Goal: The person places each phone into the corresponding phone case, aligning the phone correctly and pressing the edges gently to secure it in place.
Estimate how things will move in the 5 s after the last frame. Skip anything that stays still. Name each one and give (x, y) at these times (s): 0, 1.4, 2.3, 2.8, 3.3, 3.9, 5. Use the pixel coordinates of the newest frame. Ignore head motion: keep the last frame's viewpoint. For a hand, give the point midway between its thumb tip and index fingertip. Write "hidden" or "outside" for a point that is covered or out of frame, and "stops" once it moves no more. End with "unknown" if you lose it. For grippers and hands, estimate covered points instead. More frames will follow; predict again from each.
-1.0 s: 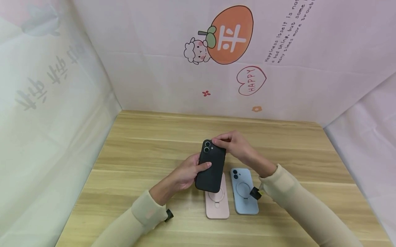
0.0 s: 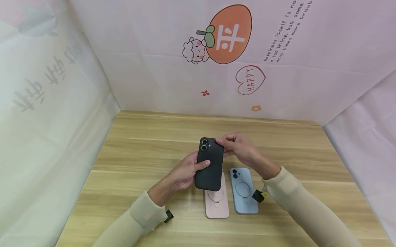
phone in black case: (209, 164) (208, 159) (208, 166) (201, 155) (204, 159) (206, 168) (204, 155)
left hand: (215, 158) (208, 153) (207, 155) (199, 146) (201, 150) (203, 157) (197, 148)
right hand: (220, 144) (218, 150) (216, 159) (217, 162) (220, 165) (223, 170) (224, 160)

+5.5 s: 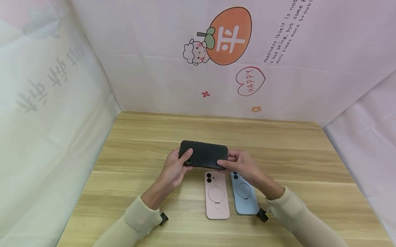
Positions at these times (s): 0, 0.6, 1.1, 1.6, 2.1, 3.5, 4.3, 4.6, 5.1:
phone in black case: (204, 155) (203, 156) (204, 157) (202, 157) (206, 170) (189, 179) (185, 187) stops
left hand: (197, 148) (198, 151) (198, 151) (198, 151) (204, 161) (188, 177) (185, 185) (183, 186) (180, 186)
right hand: (221, 162) (222, 163) (223, 165) (220, 164) (215, 167) (200, 181) (197, 186) stops

